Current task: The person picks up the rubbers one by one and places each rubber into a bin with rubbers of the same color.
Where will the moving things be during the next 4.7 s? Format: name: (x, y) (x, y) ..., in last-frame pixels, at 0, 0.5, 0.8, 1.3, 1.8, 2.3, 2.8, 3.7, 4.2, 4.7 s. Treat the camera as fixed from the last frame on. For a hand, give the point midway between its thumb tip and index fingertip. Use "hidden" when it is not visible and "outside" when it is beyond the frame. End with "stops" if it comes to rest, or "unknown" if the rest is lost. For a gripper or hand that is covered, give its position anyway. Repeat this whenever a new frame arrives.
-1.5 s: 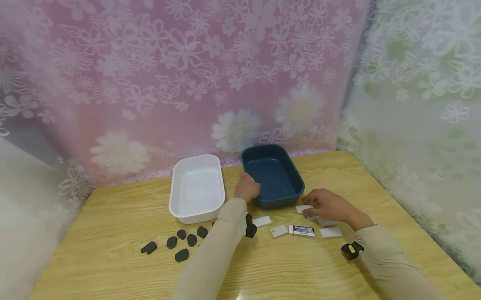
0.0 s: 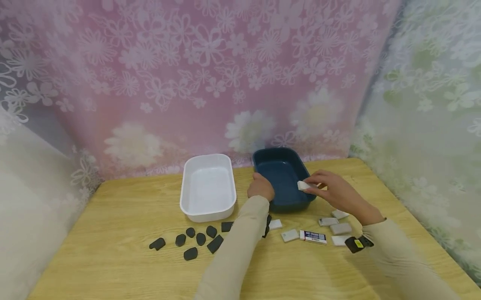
white rectangular eraser: (304, 186) (281, 191) (280, 195) stops
white rectangular eraser: (340, 214) (340, 214) (340, 214) (340, 214) (340, 214) (340, 214) (339, 210) (303, 177) (294, 193) (294, 197)
right hand: (309, 188) (287, 192) (284, 195) (284, 190) (315, 178) (344, 203) (340, 210) (308, 179) (298, 193) (297, 195)

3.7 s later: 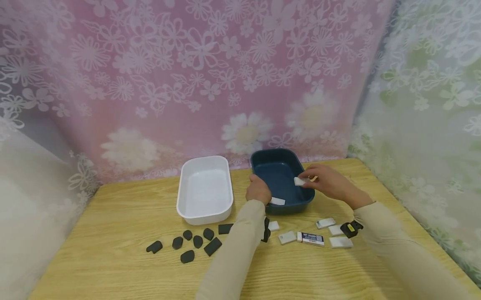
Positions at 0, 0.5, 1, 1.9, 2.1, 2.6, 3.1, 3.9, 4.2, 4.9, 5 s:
white rectangular eraser: (300, 181) (292, 197) (292, 201) stops
white eraser with a small mark: (325, 223) (325, 223) (325, 223) (325, 223) (326, 221) (325, 221) (331, 192) (276, 180) (270, 184) (270, 189) (271, 190)
right hand: (306, 183) (296, 197) (295, 198) (332, 215) (328, 223) (327, 223) (335, 196) (282, 181) (276, 185) stops

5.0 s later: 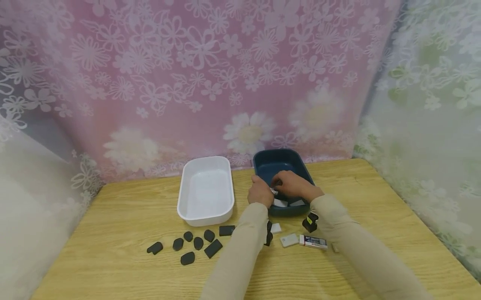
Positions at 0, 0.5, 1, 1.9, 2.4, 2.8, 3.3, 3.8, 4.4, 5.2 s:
white rectangular eraser: (343, 232) (343, 232) (343, 232) (343, 231) (339, 223) (332, 197) (302, 183) (289, 190) (290, 194) (291, 194)
right hand: (277, 187) (308, 182) (343, 210) (346, 232) (344, 223) (337, 198) (308, 185) (296, 192) (299, 197) (322, 198)

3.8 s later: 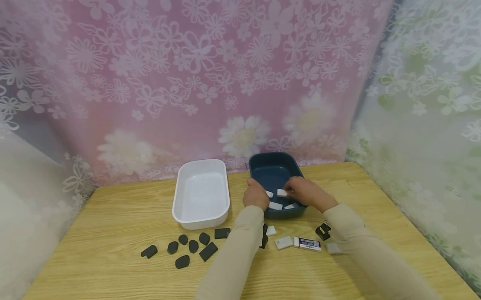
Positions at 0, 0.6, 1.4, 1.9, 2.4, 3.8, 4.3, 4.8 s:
white rectangular eraser: (336, 248) (336, 248) (336, 248) (336, 248) (336, 248) (291, 179) (281, 183) (283, 187)
right hand: (290, 194) (293, 199) (316, 200) (336, 246) (337, 249) (296, 181) (285, 184) (286, 188)

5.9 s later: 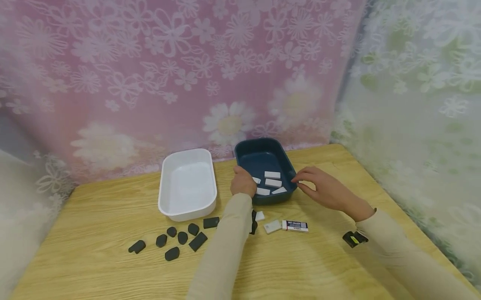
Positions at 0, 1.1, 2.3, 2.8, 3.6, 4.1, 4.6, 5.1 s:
white eraser in a printed sleeve: (295, 226) (295, 223) (256, 159) (249, 167) (254, 173) stops
right hand: (300, 186) (297, 225) (260, 160) (255, 168) (260, 166) (285, 164) (296, 177) (290, 156)

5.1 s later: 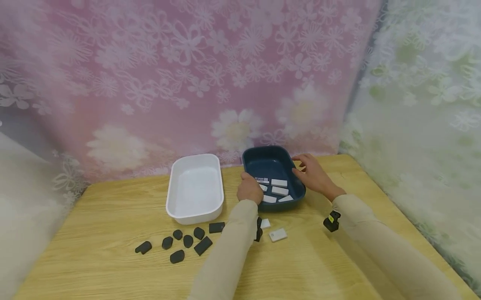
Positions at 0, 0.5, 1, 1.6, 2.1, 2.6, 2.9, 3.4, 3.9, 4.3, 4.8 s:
white rectangular eraser: (265, 223) (265, 223) (265, 223) (265, 223) (264, 222) (262, 222) (264, 211) (263, 170) (264, 165) (263, 172) (265, 172)
left hand: (258, 184) (257, 185) (256, 182) (258, 200) (265, 223) (263, 224) (267, 212) (267, 173) (267, 168) (265, 172) (270, 167)

